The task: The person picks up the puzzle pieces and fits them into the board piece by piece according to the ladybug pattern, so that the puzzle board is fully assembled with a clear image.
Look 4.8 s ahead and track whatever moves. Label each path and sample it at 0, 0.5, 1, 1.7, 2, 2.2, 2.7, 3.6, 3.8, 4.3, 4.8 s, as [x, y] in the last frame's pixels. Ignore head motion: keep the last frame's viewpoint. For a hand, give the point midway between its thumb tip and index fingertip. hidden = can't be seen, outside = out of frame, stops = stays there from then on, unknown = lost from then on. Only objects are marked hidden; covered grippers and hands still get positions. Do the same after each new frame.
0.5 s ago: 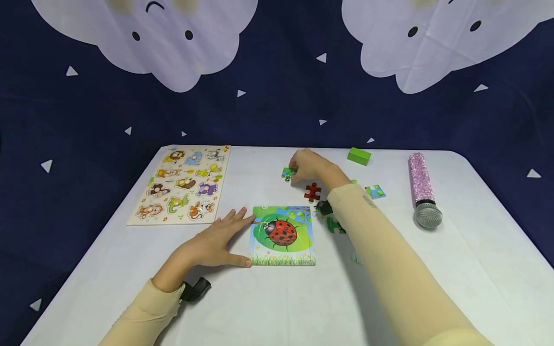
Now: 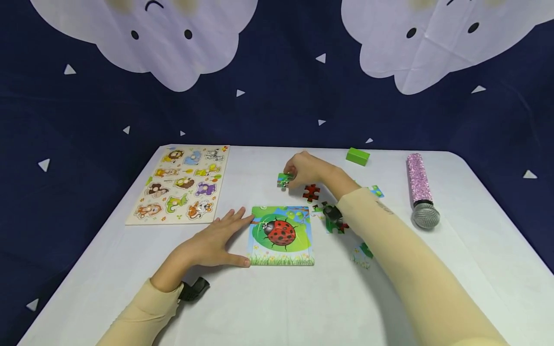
green puzzle piece with ladybug head: [284, 180] [276, 197] [269, 214] [262, 215] stops
right hand: [287, 181] [279, 197] [273, 213] [267, 220] [266, 221] [266, 221] [267, 223] [276, 210] [283, 204] [304, 184] [324, 171]

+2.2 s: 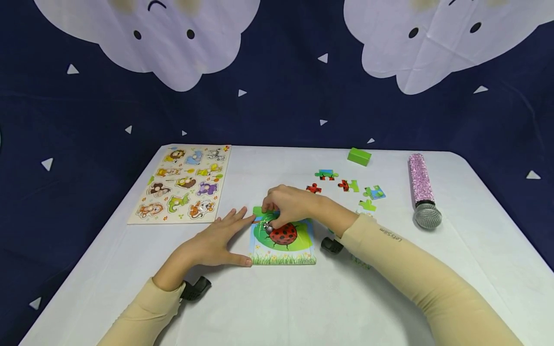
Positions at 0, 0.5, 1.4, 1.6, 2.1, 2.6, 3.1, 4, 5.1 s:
right hand: [268, 221] [268, 223] [278, 209] [285, 203] [306, 184] [326, 171] [331, 172] [331, 175] [332, 177]

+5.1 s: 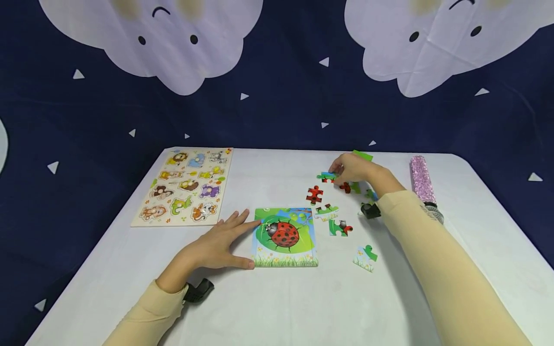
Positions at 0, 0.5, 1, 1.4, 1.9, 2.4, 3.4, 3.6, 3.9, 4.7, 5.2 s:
blue, green and red puzzle piece: [327, 177] [327, 177] [328, 176] [326, 178] [318, 187] [304, 202] [292, 214] [291, 215] stops
right hand: [333, 179] [332, 180] [332, 181] [330, 182] [322, 192] [310, 204] [291, 220] [289, 221] stops

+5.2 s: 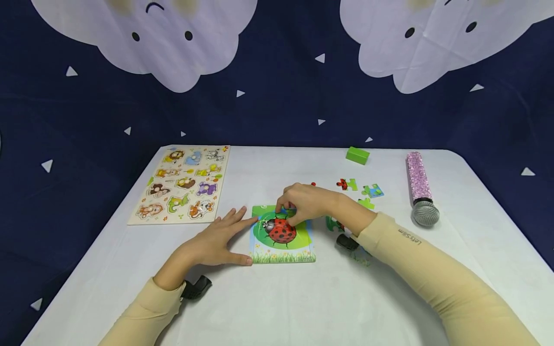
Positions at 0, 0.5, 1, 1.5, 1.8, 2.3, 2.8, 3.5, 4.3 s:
right hand: [282, 220] [282, 220] [282, 220] [282, 219] [282, 220] [287, 213] [302, 202] [315, 193] [313, 194]

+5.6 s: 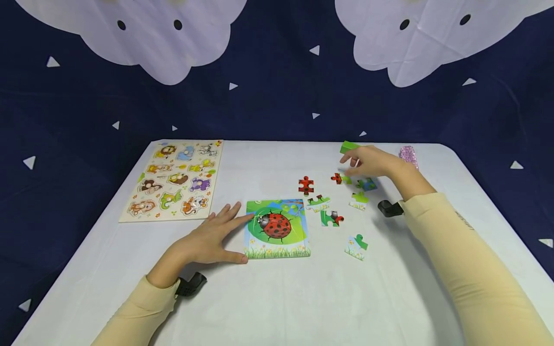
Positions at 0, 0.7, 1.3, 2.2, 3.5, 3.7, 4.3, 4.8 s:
blue and light green corner puzzle piece: [366, 184] [367, 185] [364, 182] [364, 182] [314, 198] [307, 202] [293, 209] [293, 208]
right hand: [344, 170] [363, 182] [362, 182] [367, 185] [318, 198] [312, 202] [298, 209] [295, 211]

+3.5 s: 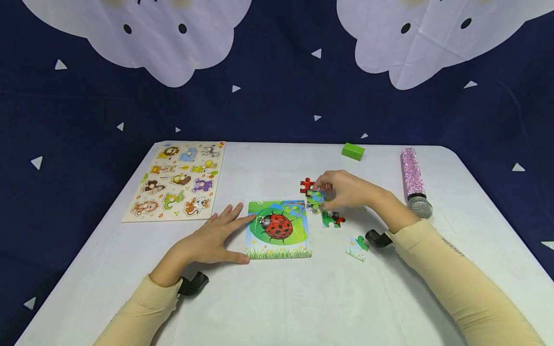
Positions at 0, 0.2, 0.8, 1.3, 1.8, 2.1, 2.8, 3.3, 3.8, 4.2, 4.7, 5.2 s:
blue and light green corner puzzle piece: [315, 199] [309, 203] [294, 210] stops
right hand: [320, 200] [313, 203] [300, 210] [296, 212] [296, 212] [296, 214] [296, 216] [295, 213] [313, 186] [311, 189] [309, 188] [307, 187]

